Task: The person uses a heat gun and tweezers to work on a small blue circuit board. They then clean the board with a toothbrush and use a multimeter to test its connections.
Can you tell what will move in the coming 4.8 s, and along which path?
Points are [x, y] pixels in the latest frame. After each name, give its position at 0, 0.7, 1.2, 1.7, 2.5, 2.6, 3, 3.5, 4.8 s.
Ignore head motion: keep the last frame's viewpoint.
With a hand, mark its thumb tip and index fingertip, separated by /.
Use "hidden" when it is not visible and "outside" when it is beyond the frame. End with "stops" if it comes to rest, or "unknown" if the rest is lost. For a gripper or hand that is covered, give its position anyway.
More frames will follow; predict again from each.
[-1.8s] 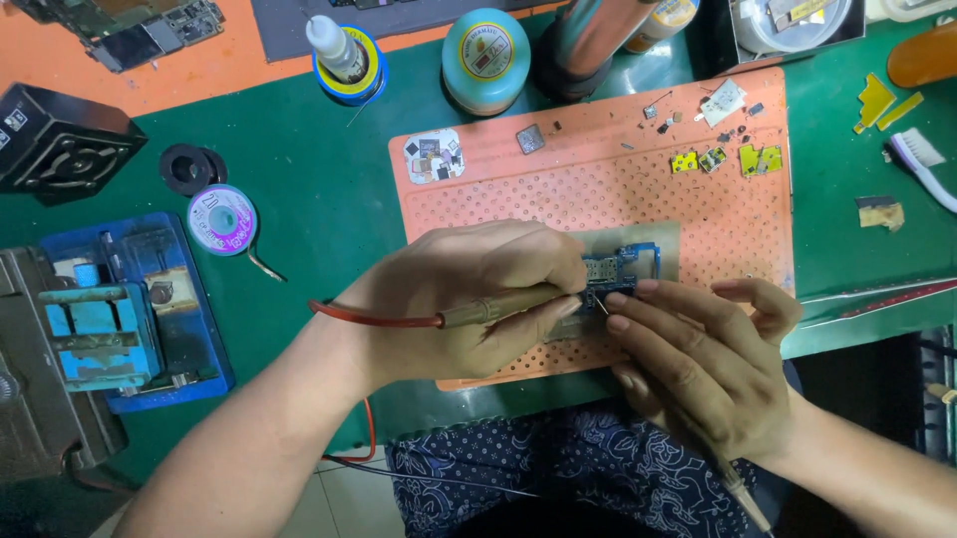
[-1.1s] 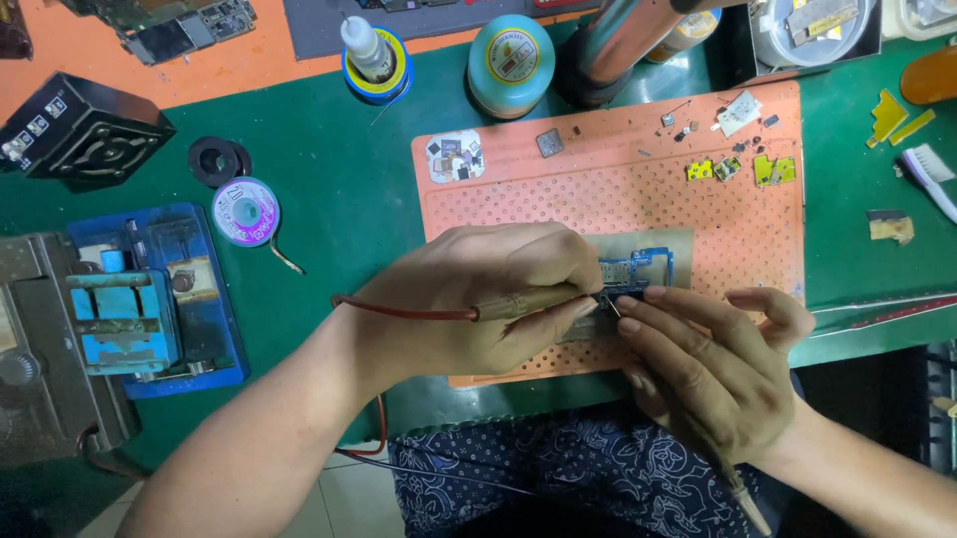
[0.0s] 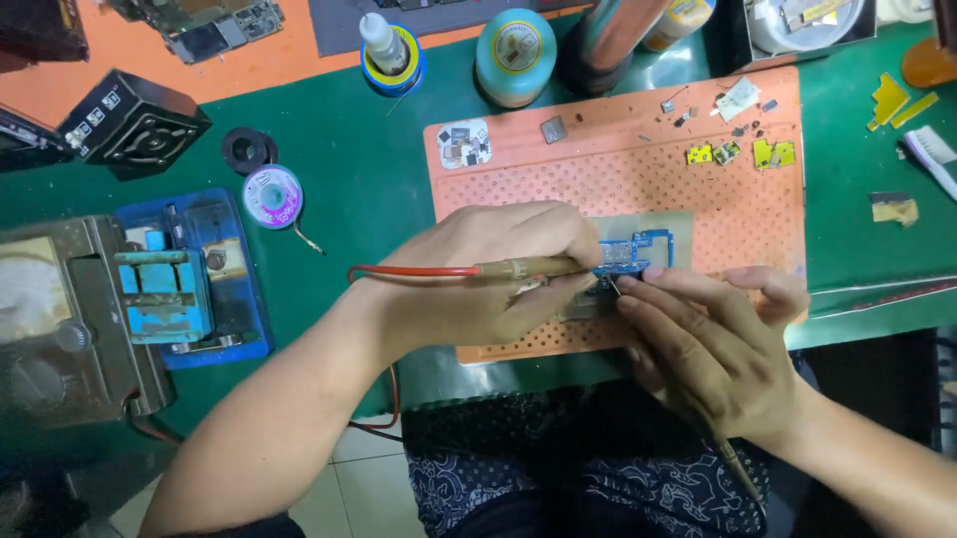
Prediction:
multimeter probe with black lead: [697, 411] [697, 412] [689, 391] [710, 412] stops
left hand: [580, 277]/[579, 270] [583, 281]/[579, 273] [577, 293]/[575, 291] [581, 282]/[584, 268] [577, 280]/[584, 272] [578, 282]/[583, 270] [582, 281]/[583, 271] [584, 281]/[584, 273] [584, 281]/[580, 279]

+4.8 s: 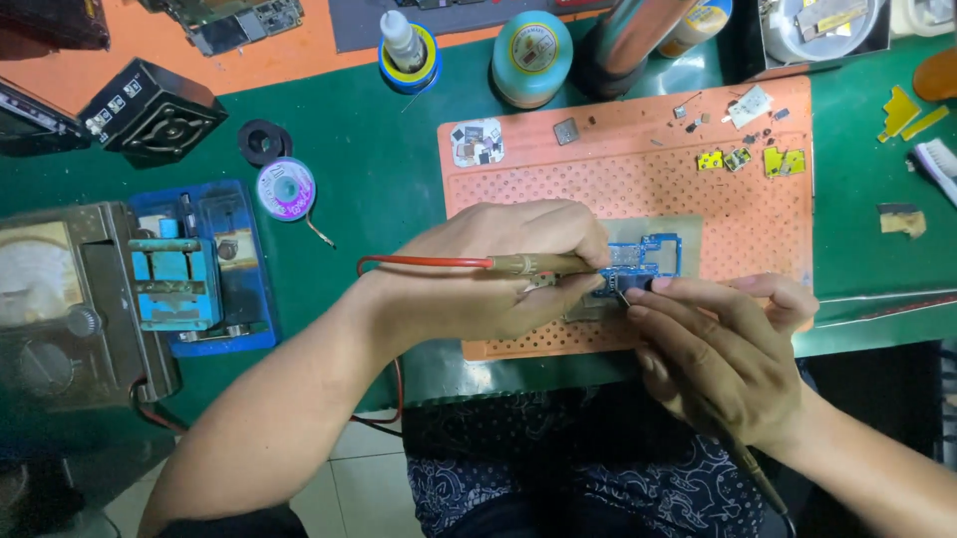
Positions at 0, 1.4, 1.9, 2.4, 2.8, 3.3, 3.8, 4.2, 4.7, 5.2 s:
left hand: [594, 278]/[589, 275] [586, 299]/[585, 289] [594, 284]/[588, 280] [590, 279]/[583, 273] [592, 285]/[586, 283] [584, 298]/[582, 291] [590, 283]/[587, 281] [587, 279]/[581, 276] [593, 282]/[585, 280] [578, 299]/[576, 295]

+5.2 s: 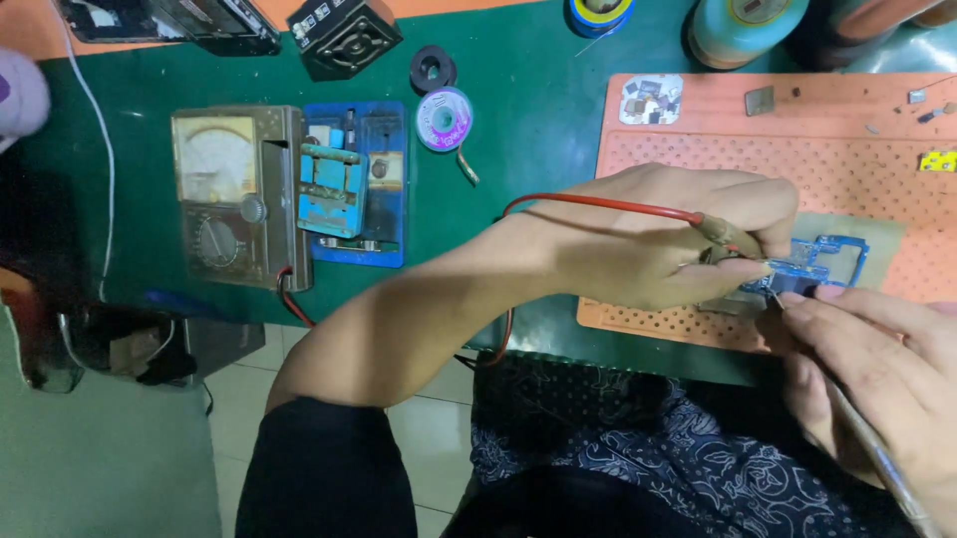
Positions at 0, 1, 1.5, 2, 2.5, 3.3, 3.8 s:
multimeter probe with red lead: [734, 239] [726, 235] [731, 240] [720, 239] [714, 237] [703, 237] [722, 239]
multimeter probe with black lead: [855, 420] [917, 422] [898, 416] [887, 431] [896, 433] [895, 427] [892, 437]
left hand: [757, 270]/[754, 265] [771, 257]/[753, 259] [751, 268]/[760, 263] [756, 265]/[760, 262] [768, 259]/[765, 254] [763, 259]/[757, 253] [771, 261]/[769, 258]
right hand: [795, 359]/[794, 306] [812, 342]/[799, 303] [816, 355]/[794, 308] [798, 357]/[785, 306] [813, 349]/[796, 315] [817, 347]/[793, 310] [811, 361]/[794, 311]

